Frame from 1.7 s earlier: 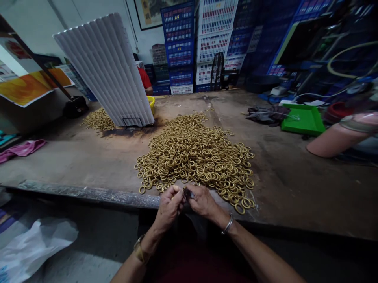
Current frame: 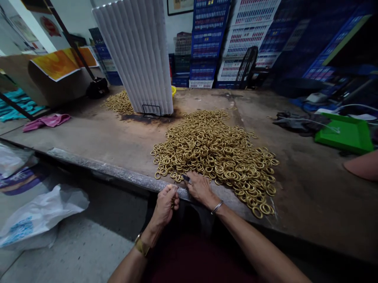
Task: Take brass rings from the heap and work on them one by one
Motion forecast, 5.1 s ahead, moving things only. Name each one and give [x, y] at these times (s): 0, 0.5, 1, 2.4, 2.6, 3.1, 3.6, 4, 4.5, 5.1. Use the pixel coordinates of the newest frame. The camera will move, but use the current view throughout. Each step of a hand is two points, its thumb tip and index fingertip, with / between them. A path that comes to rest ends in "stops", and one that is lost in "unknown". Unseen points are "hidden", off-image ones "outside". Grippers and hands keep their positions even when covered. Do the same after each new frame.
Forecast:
small black snips: [187, 179] [195, 193] [200, 197] [190, 213] [188, 212] [189, 182] [187, 175] [195, 177] [218, 188] [210, 203]
bunch of brass rings: [174, 202] [179, 209] [174, 211] hidden hidden [174, 220] [173, 194] [176, 197] [191, 198] hidden
brass ring: hidden [188, 195] [187, 206] [184, 206] [183, 206] [182, 209] hidden hidden hidden hidden
brass ring: hidden hidden hidden hidden hidden hidden hidden [187, 177] [205, 196] [197, 204]
left hand: [176, 186]/[177, 189] [187, 193]/[186, 198] [186, 208]/[186, 210] [183, 207]/[182, 213] [182, 208]/[181, 216] [183, 203]/[184, 211] [181, 186]/[183, 193] [185, 186]/[186, 192] [201, 197]/[207, 195] [198, 205]/[197, 214]
right hand: [187, 181]/[186, 179] [188, 196]/[190, 194] [189, 198]/[191, 204] [193, 216]/[187, 215] [191, 214]/[187, 215] [189, 184]/[186, 180] [185, 177]/[185, 173] [191, 176]/[189, 176] [205, 189]/[207, 192] [198, 201]/[200, 206]

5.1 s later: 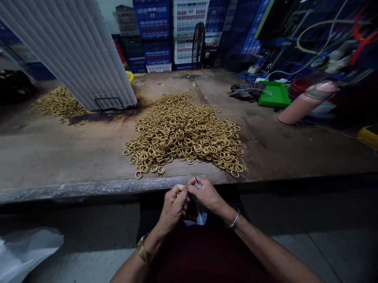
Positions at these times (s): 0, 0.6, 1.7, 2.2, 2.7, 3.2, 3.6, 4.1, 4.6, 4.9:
small black snips: [197, 182] [185, 196] [164, 170] [159, 167] [166, 166] [188, 172] [192, 175] [194, 176] [195, 183] [198, 181]
brass ring: [187, 189] [180, 193] hidden hidden hidden hidden hidden hidden hidden hidden
brass ring: hidden hidden hidden hidden hidden [179, 184] [183, 186] [185, 184] [187, 187] [187, 187]
left hand: [187, 190]/[188, 198] [179, 194]/[180, 201] unknown
right hand: [186, 185]/[189, 189] [185, 198]/[183, 200] [164, 173]/[165, 169] [160, 170]/[161, 165] [167, 169]/[166, 168] [179, 179]/[179, 180] [184, 180]/[182, 182] [186, 177]/[186, 184] [188, 183]/[189, 189] [191, 181]/[191, 187]

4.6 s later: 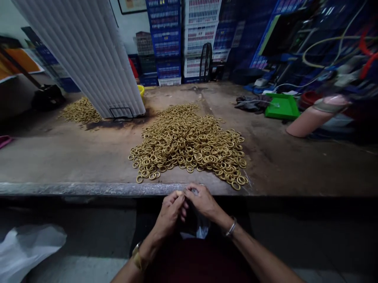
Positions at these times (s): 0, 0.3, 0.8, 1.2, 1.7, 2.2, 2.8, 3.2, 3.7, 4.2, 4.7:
small black snips: [193, 191] [196, 189] [188, 198] [218, 187] [233, 182] [190, 169] [187, 165] [192, 165] [193, 168] [193, 182] [199, 186]
brass ring: [184, 194] [184, 194] [183, 196] [182, 194] [186, 196] [181, 194] [170, 194] hidden hidden hidden hidden
brass ring: hidden hidden hidden hidden hidden hidden hidden hidden [184, 170] [188, 184] [187, 192]
left hand: [184, 194]/[186, 203] [183, 194]/[186, 199] [183, 195]/[185, 203] [182, 195]/[184, 201] [186, 191]/[187, 194] [181, 188]/[184, 189] [171, 181]/[172, 187] [177, 173]/[177, 176] [178, 169]/[181, 171] [187, 185]/[184, 193] [186, 190]/[185, 194]
right hand: [186, 190]/[186, 197] [189, 189]/[188, 195] [190, 201]/[187, 203] [216, 188]/[214, 183] [226, 182]/[235, 172] [188, 170]/[193, 168] [181, 167]/[181, 164] [187, 165]/[186, 167] [185, 172]/[182, 167] [185, 192]/[183, 179] [187, 188]/[188, 188]

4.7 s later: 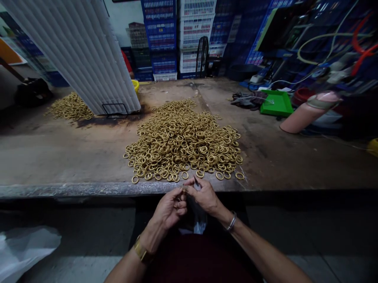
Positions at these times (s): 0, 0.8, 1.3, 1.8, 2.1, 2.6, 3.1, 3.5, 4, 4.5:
small black snips: [197, 183] [197, 181] [187, 193] [189, 186] [184, 173] [187, 177] [189, 181] [190, 180] [190, 185] [184, 192]
brass ring: [184, 189] [185, 189] [184, 190] [188, 197] [177, 195] hidden hidden hidden hidden hidden
brass ring: [185, 175] [185, 175] [185, 175] [185, 175] [184, 177] [183, 179] [179, 185] [179, 185] [179, 187] [178, 189]
left hand: [183, 188]/[182, 192] [182, 189]/[183, 195] [183, 189]/[183, 197] [183, 197]/[185, 204] [176, 192]/[178, 192] [174, 184]/[175, 187] [179, 186]/[181, 188] [179, 186]/[180, 193] stops
right hand: [185, 186]/[186, 186] [187, 183]/[187, 189] [191, 197]/[185, 197] [192, 189]/[187, 187] [184, 176]/[186, 171] [185, 178]/[183, 176] [181, 181]/[182, 188] [181, 181]/[182, 187] [183, 184]/[182, 189] [185, 194]/[182, 196]

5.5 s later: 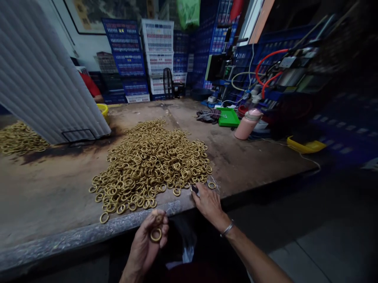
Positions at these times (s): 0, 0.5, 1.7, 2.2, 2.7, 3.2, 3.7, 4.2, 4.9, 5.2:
small black snips: [195, 189] [190, 192] [171, 200] [174, 199] [167, 214] [193, 190] [189, 194] [181, 199] [174, 205] [174, 205]
brass ring: [158, 219] [158, 228] hidden hidden hidden hidden hidden hidden hidden hidden
brass ring: hidden hidden [162, 210] [162, 212] [160, 215] [155, 229] hidden hidden hidden hidden
brass ring: hidden hidden [188, 194] [188, 194] [188, 194] [188, 194] [181, 202] [172, 212] [164, 214] [163, 215]
left hand: [157, 215]/[161, 213] [161, 213]/[163, 216] [161, 211]/[162, 213] [159, 213]/[162, 217] [161, 216]/[161, 224] [157, 215]/[159, 218] [161, 215]/[161, 219] [169, 217]/[170, 207] [164, 215]/[166, 222] [163, 215]/[165, 225]
right hand: [195, 192]/[196, 190] [195, 195]/[192, 191] [163, 205]/[167, 213] [165, 203]/[166, 210] [170, 216]/[166, 217] [189, 193]/[189, 187] [188, 196]/[189, 191] [172, 208]/[173, 208] [165, 210]/[168, 215] [164, 210]/[167, 215]

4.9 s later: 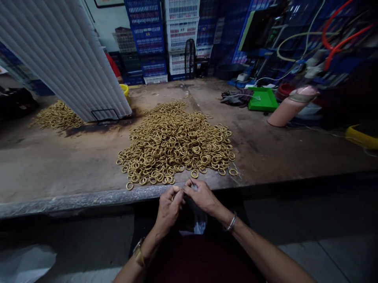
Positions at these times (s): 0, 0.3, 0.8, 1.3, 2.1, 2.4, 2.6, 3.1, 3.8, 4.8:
small black snips: [193, 185] [193, 184] [187, 195] [189, 192] [236, 171] [213, 183] [196, 186] [189, 189] [190, 191] [196, 173]
brass ring: hidden hidden hidden hidden [180, 211] [179, 210] hidden hidden hidden [172, 211]
brass ring: [182, 191] [182, 191] [182, 192] [183, 194] [183, 204] hidden hidden hidden hidden hidden
brass ring: [233, 172] [233, 172] [233, 172] [233, 172] [212, 182] [203, 186] [186, 191] [178, 191] [181, 190] [176, 198]
left hand: [184, 191]/[185, 198] [182, 191]/[184, 200] [182, 191]/[182, 198] [184, 197]/[184, 206] [185, 197]/[185, 195] [185, 193]/[184, 196] [181, 191]/[183, 194] [179, 194]/[181, 195] [181, 191]/[180, 199] [175, 193]/[178, 195]
right hand: [184, 187]/[187, 192] [183, 187]/[185, 192] [189, 198]/[186, 200] [195, 195]/[191, 193] [233, 174]/[235, 171] [206, 180]/[203, 183] [189, 186]/[185, 184] [180, 187]/[182, 192] [186, 190]/[184, 194] [194, 175]/[196, 171]

